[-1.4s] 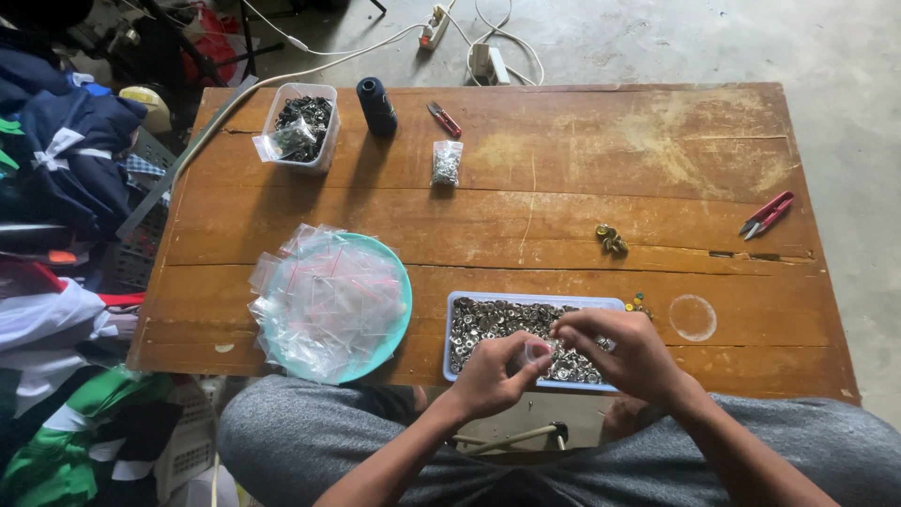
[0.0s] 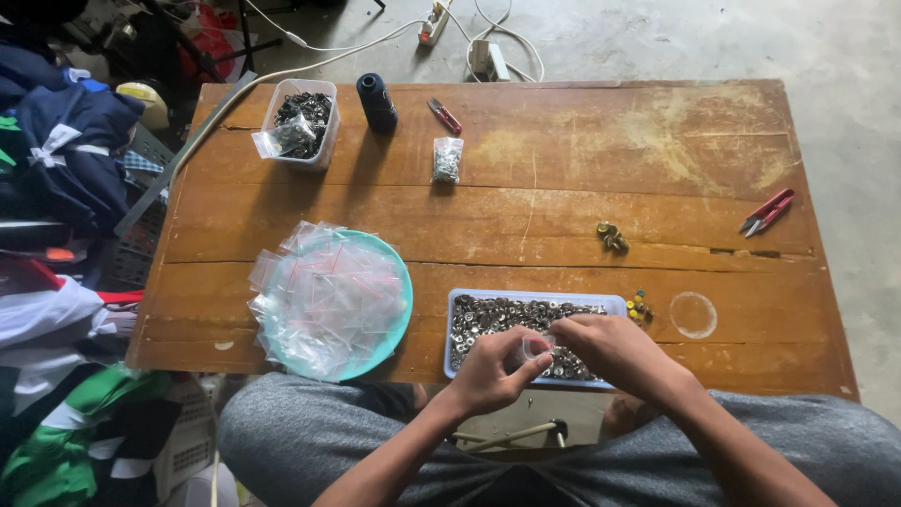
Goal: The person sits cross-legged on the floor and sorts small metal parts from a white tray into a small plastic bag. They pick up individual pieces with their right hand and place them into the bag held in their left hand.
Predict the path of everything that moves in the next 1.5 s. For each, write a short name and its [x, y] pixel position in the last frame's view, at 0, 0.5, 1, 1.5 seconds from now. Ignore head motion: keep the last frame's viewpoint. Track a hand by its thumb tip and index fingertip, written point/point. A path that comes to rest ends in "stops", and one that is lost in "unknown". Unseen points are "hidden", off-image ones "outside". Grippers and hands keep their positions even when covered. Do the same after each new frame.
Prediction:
right hand: [563, 347]/[558, 339] [552, 342]/[576, 351] [577, 355]/[561, 349] [555, 368]/[546, 358]

